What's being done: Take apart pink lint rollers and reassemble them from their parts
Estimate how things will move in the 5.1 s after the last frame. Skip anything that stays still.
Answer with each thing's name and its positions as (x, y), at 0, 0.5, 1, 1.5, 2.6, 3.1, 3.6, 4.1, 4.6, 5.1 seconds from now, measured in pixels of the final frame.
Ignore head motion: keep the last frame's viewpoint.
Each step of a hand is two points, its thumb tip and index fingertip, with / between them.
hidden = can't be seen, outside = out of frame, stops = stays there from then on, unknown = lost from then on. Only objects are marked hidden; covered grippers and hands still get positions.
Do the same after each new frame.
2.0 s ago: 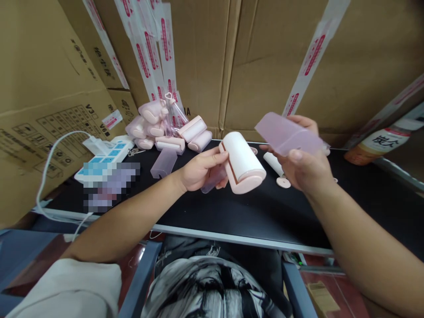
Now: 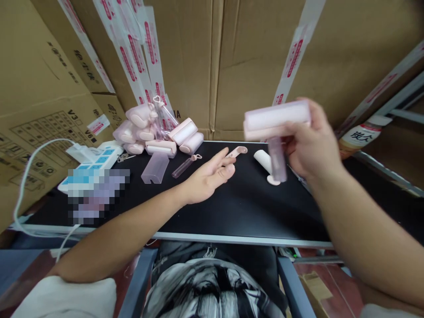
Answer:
pink lint roller: (277, 122) (277, 138) (269, 143) (267, 147) (267, 147) (267, 147) (267, 147) (267, 147) (267, 147) (267, 136)
translucent purple roller cover: (277, 116) (277, 135) (269, 141) (267, 145) (267, 145) (267, 145) (267, 145) (267, 145) (267, 145) (267, 133)
translucent purple roller cover: (156, 168) (156, 168) (156, 168) (156, 168) (156, 168) (160, 174) (178, 187) stops
white adhesive roll: (264, 161) (264, 161) (264, 161) (264, 161) (255, 182) (265, 182) stops
pink heart-loop handle cap: (279, 173) (279, 173) (279, 173) (279, 173) (279, 173) (279, 173) (279, 173) (283, 176) (307, 153) (296, 158)
left hand: (236, 166)/(233, 149) (236, 166)/(237, 168) (236, 164)/(237, 171) (210, 154)/(210, 152) (186, 151)/(185, 150) (173, 173)/(165, 159) (193, 158)/(194, 154) (189, 163)/(201, 157) (201, 164)/(204, 162) (212, 157)/(217, 146)
right hand: (285, 122)/(294, 99) (271, 132)/(271, 125) (275, 138)/(277, 139) (260, 149)/(260, 149) (245, 172)/(243, 162) (258, 153)/(257, 150) (273, 160)/(273, 160) (270, 171)/(269, 165) (296, 139)/(296, 144) (279, 145)/(283, 149)

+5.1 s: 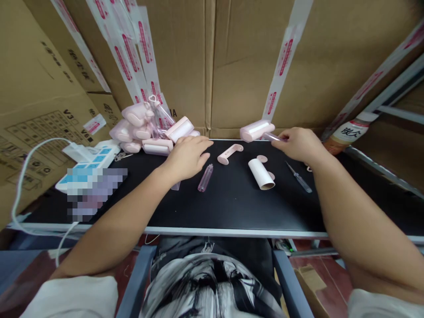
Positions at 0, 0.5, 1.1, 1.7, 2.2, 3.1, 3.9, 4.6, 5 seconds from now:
pink lint roller: (257, 132) (202, 145) (194, 146) (185, 146) (182, 146) (193, 144) (265, 137) (271, 140) (271, 140)
translucent purple roller cover: (257, 129) hidden hidden hidden hidden hidden (265, 135) (271, 137) (271, 137)
pink heart-loop handle cap: (278, 153) (250, 160) (244, 166) (235, 161) (233, 165) hidden hidden (295, 167) (295, 167)
thin gray hand tool: (299, 178) (299, 178) (299, 178) (299, 178) (299, 178) (299, 178) (299, 178) (299, 178) (316, 181)
left hand: (207, 154)/(212, 144) (218, 166)/(221, 161) (214, 168)/(217, 159) (214, 170)/(213, 162) (213, 171)/(213, 163) (215, 163)/(221, 161) (207, 154)/(209, 147) stops
right hand: (272, 142)/(276, 146) (237, 176)/(233, 154) (237, 171)/(240, 161) (235, 168)/(232, 166) (232, 171)/(232, 166) (223, 174)/(220, 167) (277, 151)/(285, 147) (283, 158)/(294, 159) (314, 182)/(314, 174)

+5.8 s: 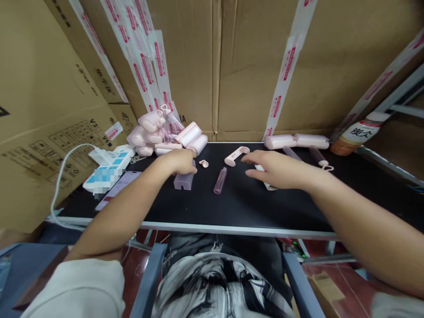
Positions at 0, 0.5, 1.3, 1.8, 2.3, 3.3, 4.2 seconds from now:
translucent purple roller cover: (185, 177) (194, 178) stops
white adhesive roll: (266, 178) (266, 178) (266, 178) (266, 178) (266, 178) (266, 178) (245, 163)
translucent purple handle: (220, 180) (221, 180) (207, 179) stops
round pink end cap: (279, 176) (279, 176) (279, 176) (279, 176) (279, 176) (276, 176) (265, 150)
left hand: (194, 171)/(195, 158) (203, 163)/(200, 159) (207, 159)/(203, 157) (211, 162)/(207, 153) (227, 196)/(231, 188) (207, 158)/(209, 155) (247, 173)/(247, 158)
right hand: (247, 171)/(240, 163) (231, 179)/(229, 181) (233, 181)/(227, 178) (240, 168)/(238, 153) (260, 159)/(260, 153) (274, 177)/(271, 168) (263, 158)/(260, 146)

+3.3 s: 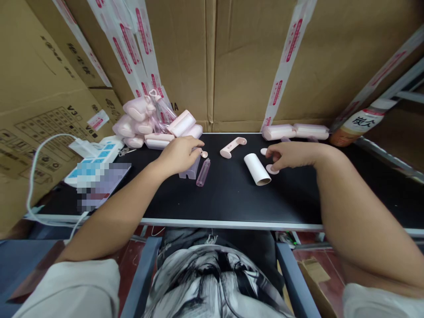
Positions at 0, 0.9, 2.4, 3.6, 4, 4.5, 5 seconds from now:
white adhesive roll: (257, 169) (243, 155) (209, 142) (244, 158) (249, 158) stops
round pink end cap: (272, 169) (263, 141) (234, 149) hidden (251, 168) stops
left hand: (200, 151)/(203, 147) (242, 166)/(243, 150) (205, 132)/(202, 137) (207, 133)/(204, 133) (175, 149)/(174, 153) (176, 153)/(174, 156) (203, 155)/(205, 156)
right hand: (271, 169)/(268, 160) (261, 149)/(257, 136) (231, 159)/(232, 144) (246, 174)/(238, 147) (263, 155)/(261, 139) (267, 153)/(259, 145) (248, 137)/(244, 135)

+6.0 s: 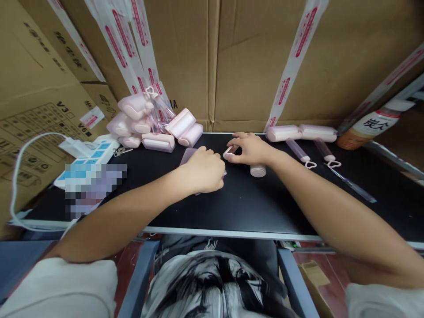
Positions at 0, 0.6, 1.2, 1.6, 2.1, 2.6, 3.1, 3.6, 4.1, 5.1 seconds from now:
pink U-shaped roller frame: (231, 151) (250, 153) (246, 168) (243, 169) (243, 178) (231, 171) (231, 173) (257, 168) (252, 161) (238, 176)
translucent purple handle: (206, 171) (218, 161) (217, 165) (215, 168) (216, 172) (216, 163) (214, 163) (220, 159) (224, 164) (213, 167)
left hand: (218, 177)/(213, 172) (219, 165)/(221, 153) (222, 171)/(223, 163) (221, 174)/(222, 168) (221, 179)/(222, 172) (222, 175)/(226, 162) (222, 168)/(221, 161) (222, 170)/(229, 156) (225, 170)/(231, 162) (220, 176)/(227, 165)
right hand: (226, 160)/(225, 147) (276, 141)/(229, 151) (272, 191)/(237, 149) (261, 206)/(238, 155) (261, 220)/(231, 168) (223, 217)/(230, 158) (224, 212)/(230, 149) (285, 188)/(241, 134) (275, 155)/(237, 149) (262, 196)/(227, 147)

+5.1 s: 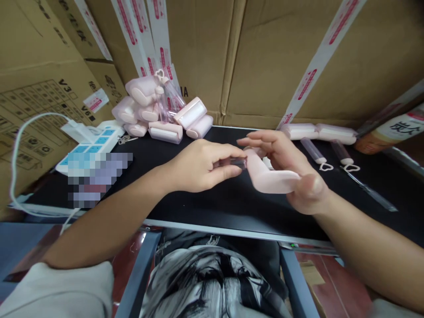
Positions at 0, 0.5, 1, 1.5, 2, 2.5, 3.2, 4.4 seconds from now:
white adhesive roll: (289, 165) (289, 165) (289, 165) (287, 136) (265, 144) (254, 155) (262, 156) (269, 148)
pink U-shaped roller frame: (261, 174) (250, 161) (237, 117) (239, 149) (230, 139) (238, 143) (232, 135) (240, 149)
translucent purple handle: (233, 163) (227, 149) (220, 134) (222, 149) hidden hidden hidden hidden
round pink end cap: hidden hidden (277, 173) (277, 173) (277, 173) (277, 173) hidden (271, 161)
left hand: (238, 173)/(246, 161) (239, 170)/(249, 165) (227, 123)/(227, 131) (243, 158)/(233, 157) (231, 149)/(227, 148) (239, 154)/(232, 157) (232, 144)/(225, 149) (241, 157)/(234, 160)
right hand: (300, 200)/(250, 141) (262, 183)/(255, 161) (274, 132)/(272, 128) (277, 127)/(277, 125) (264, 132)/(266, 132) (249, 148)/(254, 143) (228, 254)/(223, 255) (269, 163)/(274, 156)

